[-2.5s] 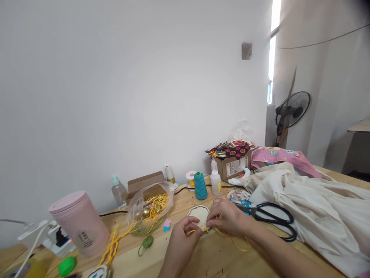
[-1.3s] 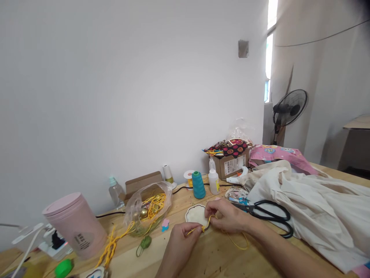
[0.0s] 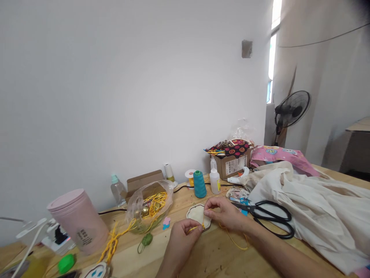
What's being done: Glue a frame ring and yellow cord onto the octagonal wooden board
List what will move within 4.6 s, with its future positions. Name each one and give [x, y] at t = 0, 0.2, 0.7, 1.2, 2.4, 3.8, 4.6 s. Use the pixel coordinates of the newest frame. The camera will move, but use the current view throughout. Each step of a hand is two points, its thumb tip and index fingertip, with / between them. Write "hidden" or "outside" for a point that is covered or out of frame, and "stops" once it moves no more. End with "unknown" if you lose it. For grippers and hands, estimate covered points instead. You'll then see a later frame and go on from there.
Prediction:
right hand: [205, 211]/[204, 213] [204, 214]/[203, 216] [202, 213]/[203, 216] [202, 207]/[204, 211] [202, 219]/[201, 222] stops

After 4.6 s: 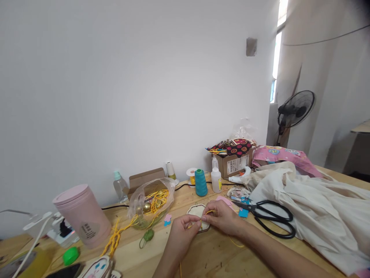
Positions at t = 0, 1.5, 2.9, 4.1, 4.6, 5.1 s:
right hand: [202, 216]/[201, 219] [202, 215]/[203, 218] [203, 215]/[202, 218] [202, 216]/[202, 218] [202, 212]/[205, 216] [207, 203]/[203, 209]

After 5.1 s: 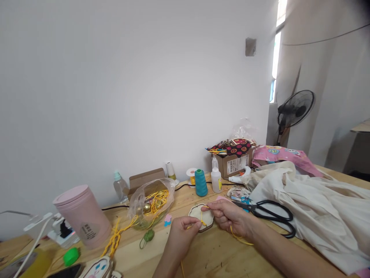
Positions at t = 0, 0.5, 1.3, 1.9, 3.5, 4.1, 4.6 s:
left hand: [202, 222]/[204, 224] [202, 224]/[207, 229] [201, 221]/[203, 227] [200, 218]/[200, 220] [198, 222]/[196, 214] [202, 223]/[201, 224] [205, 224]/[204, 222]
right hand: [208, 203]/[203, 209] [207, 223]/[194, 215] [205, 224]/[197, 224] [204, 221]/[200, 222] unknown

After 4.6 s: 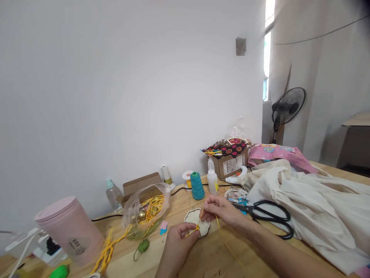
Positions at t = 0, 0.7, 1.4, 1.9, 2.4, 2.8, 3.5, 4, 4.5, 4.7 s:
right hand: [204, 205]/[206, 209] [207, 197]/[208, 203] [201, 221]/[200, 226] [201, 218]/[201, 222] [199, 225]/[200, 228] [202, 220]/[201, 224] stops

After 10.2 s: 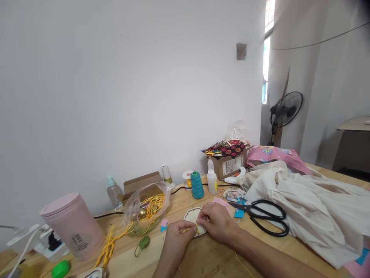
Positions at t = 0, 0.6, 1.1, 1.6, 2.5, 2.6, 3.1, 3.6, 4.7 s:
left hand: [197, 227]/[199, 228] [198, 225]/[198, 227] [199, 222]/[202, 227] [197, 222]/[196, 225] [200, 222]/[194, 220] [200, 223]/[193, 220] [199, 226]/[192, 221] [201, 226]/[198, 220] [201, 226]/[205, 233]
right hand: [201, 220]/[202, 222] [203, 215]/[197, 217] [200, 225]/[194, 223] [199, 224]/[198, 226] [197, 224]/[195, 227] [198, 225]/[195, 227] [243, 174]/[245, 202] [205, 225]/[203, 225] [208, 212]/[207, 216]

